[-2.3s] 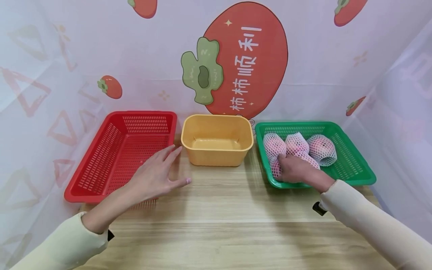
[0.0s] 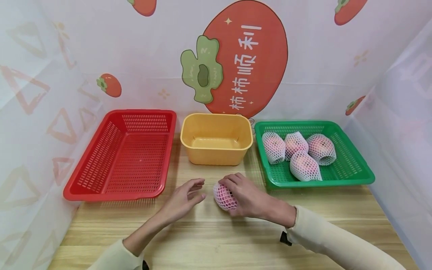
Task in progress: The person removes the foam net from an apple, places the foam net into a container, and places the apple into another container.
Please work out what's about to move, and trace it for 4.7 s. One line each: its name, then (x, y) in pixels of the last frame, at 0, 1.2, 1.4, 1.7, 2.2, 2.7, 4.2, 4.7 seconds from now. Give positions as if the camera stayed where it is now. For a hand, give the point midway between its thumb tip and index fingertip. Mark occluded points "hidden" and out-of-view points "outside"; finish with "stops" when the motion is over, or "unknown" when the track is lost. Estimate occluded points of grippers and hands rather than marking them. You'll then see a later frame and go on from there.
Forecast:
red apple: (226, 196) (220, 205) (218, 205) (216, 206) (216, 205) (213, 201) (181, 174) (161, 150)
white foam net: (225, 196) (219, 206) (219, 207) (218, 209) (218, 208) (219, 203) (236, 159) (232, 139)
left hand: (201, 188) (210, 202) (212, 203) (212, 204) (211, 201) (208, 198) (174, 172) (153, 147)
right hand: (221, 198) (214, 206) (213, 208) (211, 210) (211, 208) (218, 202) (241, 157) (236, 136)

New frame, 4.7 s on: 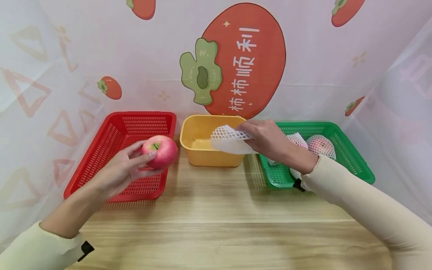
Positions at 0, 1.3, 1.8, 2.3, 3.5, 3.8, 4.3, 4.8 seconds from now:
red apple: (160, 151) (144, 123) (150, 130) (153, 135) stops
white foam net: (231, 140) (224, 131) (227, 138) stops
pink-red apple: (296, 172) (296, 172) (296, 172) (296, 172) (295, 167) (295, 166) (295, 166) (299, 164)
left hand: (152, 149) (140, 117) (147, 125) (153, 130) (154, 136) (155, 135) unknown
right hand: (235, 137) (228, 120) (239, 119) (263, 131) (298, 165) (298, 173) (297, 173) (303, 168)

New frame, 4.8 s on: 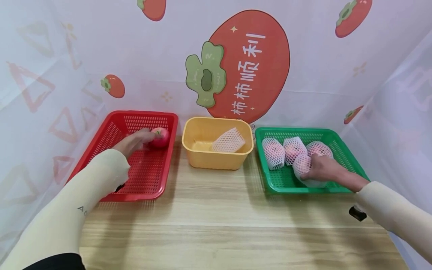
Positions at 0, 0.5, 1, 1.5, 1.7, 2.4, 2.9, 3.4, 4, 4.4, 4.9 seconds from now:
pink-red apple: (304, 168) (306, 162) (302, 155) (281, 158) (272, 162) (248, 180) (239, 192) (235, 198) (230, 204) (228, 206) (227, 208)
white foam net: (305, 170) (307, 163) (302, 157) (280, 159) (271, 163) (247, 179) (238, 192) (234, 198) (229, 205) (227, 207) (227, 210)
right hand: (303, 173) (305, 168) (300, 158) (278, 160) (269, 164) (244, 180) (234, 193) (231, 198) (227, 205) (226, 207) (224, 208)

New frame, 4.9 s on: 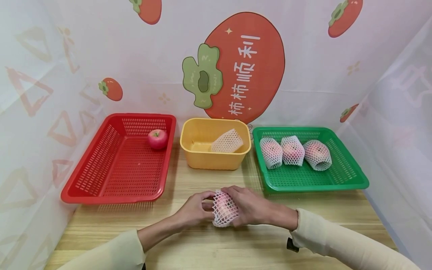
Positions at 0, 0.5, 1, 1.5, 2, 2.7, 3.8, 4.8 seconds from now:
pink-red apple: (225, 206) (223, 205) (221, 206) (217, 204) (211, 203) (204, 197) (175, 158) (149, 133)
white foam net: (225, 208) (223, 208) (223, 209) (225, 206) (231, 199) (239, 164) (223, 136) (220, 149)
left hand: (216, 208) (215, 208) (216, 210) (215, 207) (213, 205) (205, 196) (174, 156) (147, 129)
right hand: (222, 207) (219, 207) (220, 208) (224, 204) (235, 195) (244, 165) (226, 136) (223, 140)

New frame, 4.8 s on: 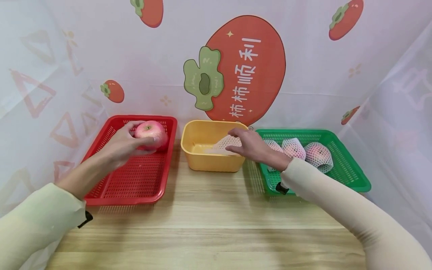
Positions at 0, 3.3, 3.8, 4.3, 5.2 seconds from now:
pink-red apple: (150, 135) hidden hidden (138, 140) (138, 140)
pink-red apple: (273, 149) (269, 151) (268, 151) (269, 147) (270, 137)
white foam net: (273, 149) (269, 154) (269, 153) (270, 149) (270, 139)
right hand: (224, 142) (266, 155) (267, 157) (269, 152) (272, 139)

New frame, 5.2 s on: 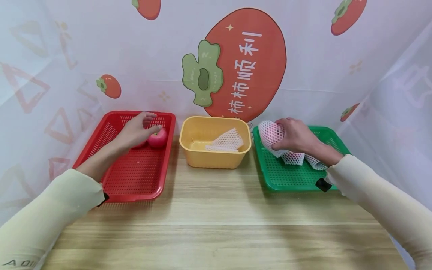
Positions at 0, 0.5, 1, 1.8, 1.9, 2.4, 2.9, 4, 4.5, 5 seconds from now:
pink-red apple: (271, 135) (263, 137) (244, 162) (231, 193) (230, 195) (227, 205) (225, 210) (224, 206) (223, 205) (220, 202)
white foam net: (271, 137) (262, 139) (243, 162) (229, 193) (228, 195) (225, 205) (225, 210) (224, 209) (224, 208) (226, 204)
left hand: (154, 122) (174, 132) (189, 152) (202, 190) (203, 192) (209, 201) (214, 207) (217, 207) (216, 203) (215, 202)
right hand: (272, 136) (260, 141) (241, 165) (227, 196) (227, 198) (226, 207) (224, 211) (220, 206) (221, 204) (228, 200)

